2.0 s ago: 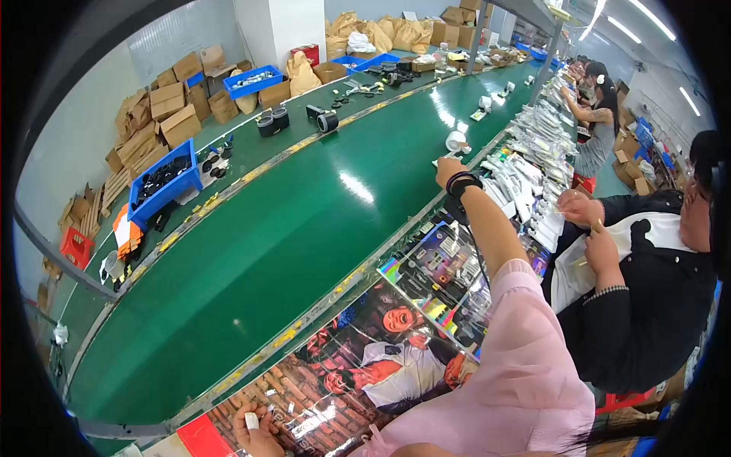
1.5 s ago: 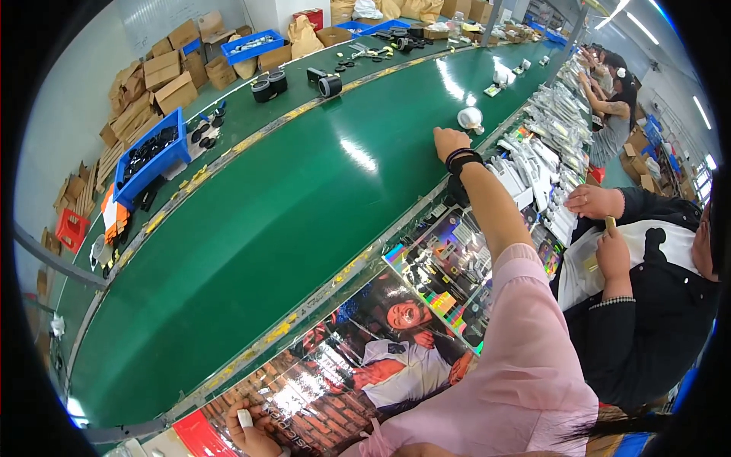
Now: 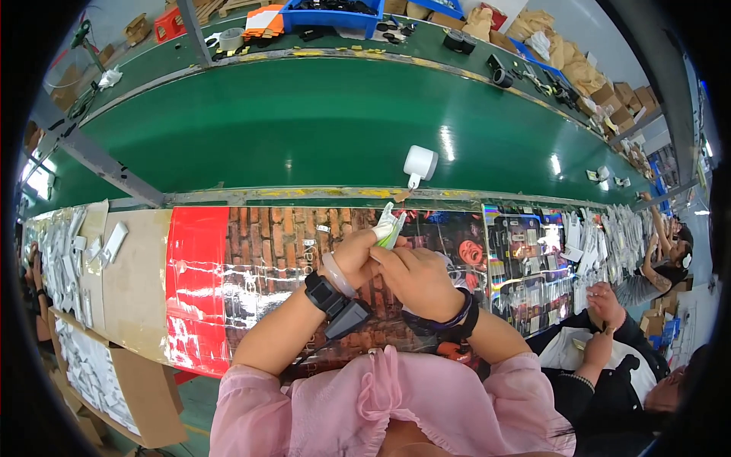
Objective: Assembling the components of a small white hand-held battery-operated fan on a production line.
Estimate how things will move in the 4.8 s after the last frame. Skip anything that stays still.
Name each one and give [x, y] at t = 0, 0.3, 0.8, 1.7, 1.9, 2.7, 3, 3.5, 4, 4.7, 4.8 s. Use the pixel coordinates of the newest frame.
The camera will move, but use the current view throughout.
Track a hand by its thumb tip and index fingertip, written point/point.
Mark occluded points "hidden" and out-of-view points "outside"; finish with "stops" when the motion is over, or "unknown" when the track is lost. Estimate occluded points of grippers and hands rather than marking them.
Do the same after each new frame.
white fan handle shell with green battery: [389, 227] [384, 236] [387, 255] [351, 307] [354, 312] [366, 311] [367, 312] [366, 313] [369, 310] [362, 312] [362, 311]
white cylindrical fan head: [420, 163] [422, 158] [430, 228] [386, 312] [389, 307] [398, 292] [398, 290] [394, 289] [392, 290] [381, 286] [381, 285]
small brown circuit board: [401, 197] [404, 205] [410, 219] [372, 307] [385, 295] [375, 313] [374, 314] stops
left hand: [380, 222]/[401, 227] [385, 227]/[396, 230] [386, 248]/[399, 242] [347, 287]/[362, 282] [353, 296]/[366, 285] [376, 325]/[382, 293] [377, 328]/[380, 294] [376, 332]/[379, 297] [379, 324]/[381, 293] stops
right hand: [389, 267]/[379, 248] [413, 198]/[410, 183] [424, 223]/[417, 210] [385, 320]/[384, 312] [397, 302]/[399, 294] [387, 319]/[391, 313] [387, 320]/[389, 311] [388, 320]/[388, 310] [387, 320]/[387, 311] [386, 313]/[384, 307] [387, 313]/[383, 307]

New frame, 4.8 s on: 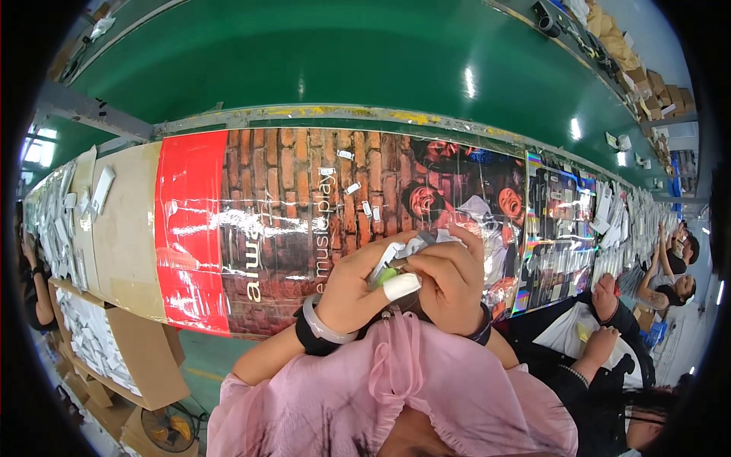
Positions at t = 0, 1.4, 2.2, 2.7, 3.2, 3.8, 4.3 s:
white fan handle shell with green battery: [389, 264] [358, 231] [286, 31] stops
white cylindrical fan head: [427, 240] [429, 220] [337, 41] stops
left hand: [408, 277]/[411, 240] [331, 209]/[350, 193] [287, 199]/[289, 175] [284, 194]/[273, 171] [307, 191]/[299, 166] [318, 193]/[356, 195] [346, 200]/[366, 198]
right hand: [417, 267]/[416, 261] [430, 234]/[429, 167] [356, 181]/[335, 137] [416, 275]/[391, 234] [414, 298]/[408, 246] [466, 196]/[463, 198] [466, 193]/[464, 194]

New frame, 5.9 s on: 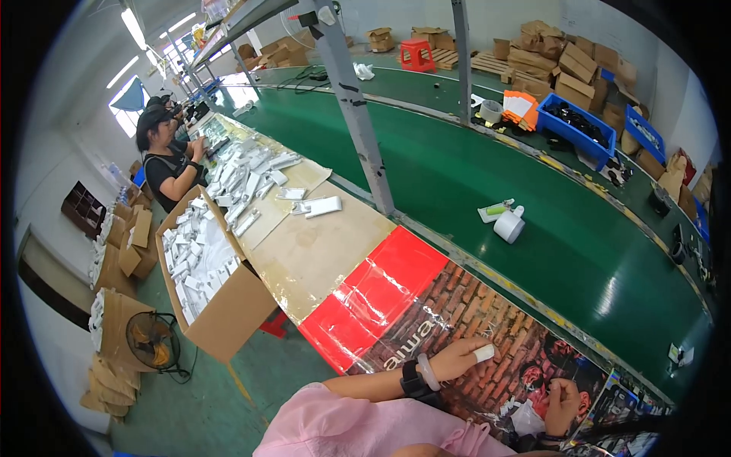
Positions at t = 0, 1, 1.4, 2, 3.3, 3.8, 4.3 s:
white fan handle shell with green battery: [676, 357] [676, 357] [670, 346] [664, 340] [605, 350] [590, 378] [522, 414]
white cylindrical fan head: hidden hidden hidden [690, 349] [677, 339] [632, 387] hidden
small brown circuit board: hidden hidden [676, 359] [673, 358] [623, 340] [583, 383] [515, 420]
left hand: [491, 351]/[498, 358] [472, 348]/[478, 351] [467, 339]/[473, 345] [467, 340]/[476, 342] [605, 321]/[601, 338] [568, 354]/[570, 361] [495, 396]/[502, 397]
right hand: [557, 384]/[555, 384] [567, 397]/[573, 388] [658, 346]/[664, 346] [658, 344]/[662, 346] [624, 339]/[627, 330] [577, 387]/[579, 385] [511, 429]/[520, 423]

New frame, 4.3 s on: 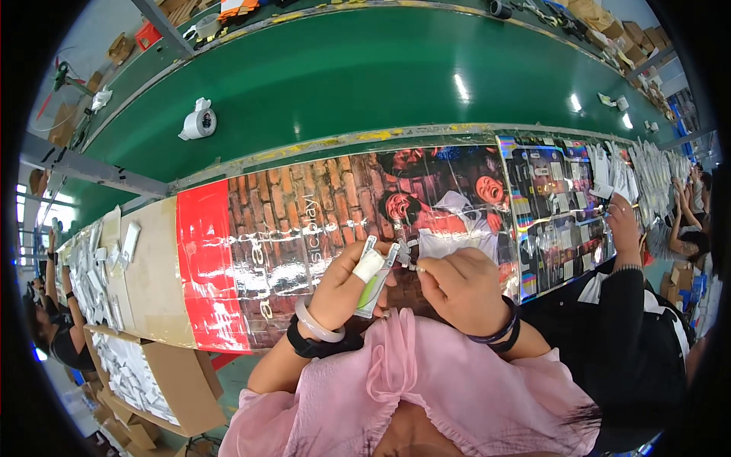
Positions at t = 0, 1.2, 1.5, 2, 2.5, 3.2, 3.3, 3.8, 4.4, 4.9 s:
white fan handle shell with green battery: [373, 280] [345, 293] [348, 292] [342, 287] [342, 284] [348, 275] [349, 271] [355, 264] [351, 266] [373, 273]
white cylindrical fan head: hidden [391, 271] [395, 269] [391, 266] [387, 263] [390, 261] [389, 258] [391, 256] [393, 253] [401, 252]
small brown circuit board: [416, 267] [400, 286] [399, 288] [398, 284] [405, 285] [404, 281] [401, 280] [396, 279] [389, 278] [389, 270]
left hand: [374, 259]/[387, 251] [398, 299]/[403, 257] [400, 300]/[407, 260] [399, 300]/[406, 254] [404, 296]/[405, 249] [406, 291]/[410, 254] [408, 291]/[410, 251] [404, 285]/[412, 253] [371, 269]/[400, 241] [370, 264]/[401, 243]
right hand: [426, 275]/[427, 265] [416, 288]/[416, 282] [417, 290]/[415, 285] [413, 288]/[410, 280] [418, 286]/[418, 281] [419, 286]/[416, 277] [418, 283]/[412, 275] [413, 278]/[410, 272] [403, 282]/[407, 270] [405, 278]/[406, 266]

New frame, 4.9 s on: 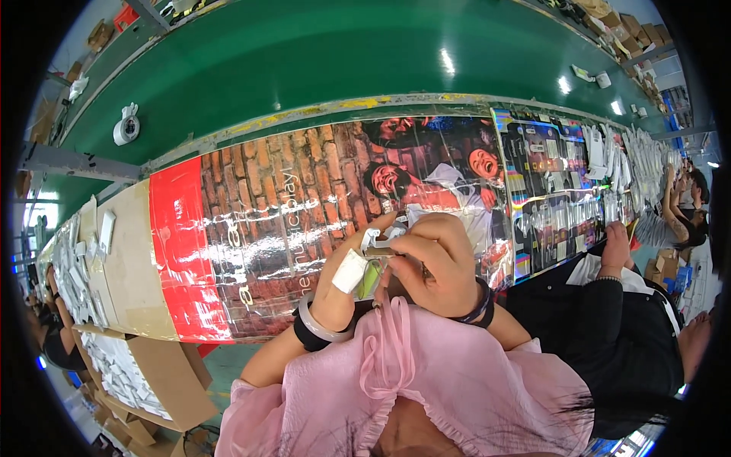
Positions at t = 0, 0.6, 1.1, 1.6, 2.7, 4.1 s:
white fan handle shell with green battery: [369, 268] [362, 264] [358, 254] [359, 254] [217, 101] [161, 123]
white cylindrical fan head: [397, 234] [400, 256] [393, 254] [393, 261] [246, 79] [188, 100]
small brown circuit board: [379, 251] [367, 247] [356, 250] hidden hidden hidden
white fan handle shell with green battery: [583, 73] [583, 73] [583, 73] [583, 73] [583, 73] [529, 55]
white cylindrical fan head: [603, 80] [603, 80] [603, 80] [603, 80] [603, 80] [571, 50]
left hand: [358, 245]/[390, 220] [365, 249]/[373, 206] [368, 263]/[368, 239] [371, 266]/[367, 244] [195, 78]/[210, 74] [309, 188]/[328, 174]
right hand: [396, 259]/[398, 246] [391, 273]/[376, 265] [381, 259]/[371, 223] [383, 264]/[372, 228] [469, 199]/[472, 180] [524, 66]/[527, 67]

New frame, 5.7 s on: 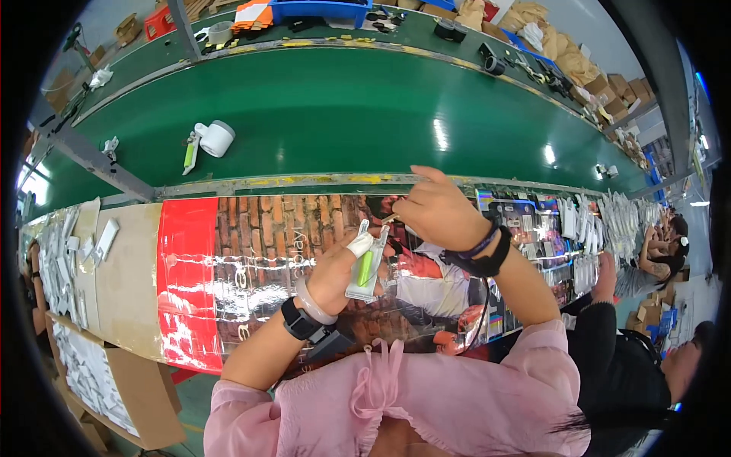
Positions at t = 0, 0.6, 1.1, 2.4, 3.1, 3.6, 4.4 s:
white fan handle shell with green battery: [367, 263] [399, 308] [422, 319] [406, 307] [391, 307] [374, 306] [372, 298]
white cylindrical fan head: [413, 228] [438, 298] [456, 305] [424, 295] [408, 295] [394, 297] [390, 296]
small brown circuit board: [389, 219] [388, 312] [387, 307] [385, 311] [386, 312] [387, 314] hidden
left hand: [366, 237]/[382, 232] [372, 284]/[383, 273] [378, 313]/[383, 281] [387, 329]/[388, 288] [393, 329]/[392, 288] [392, 322]/[395, 289] [384, 309]/[393, 287]
right hand: [407, 221]/[404, 215] [398, 315]/[400, 301] [401, 310]/[403, 294] [398, 313]/[400, 307] [398, 313]/[401, 308] [397, 317]/[400, 310] [394, 315]/[397, 304]

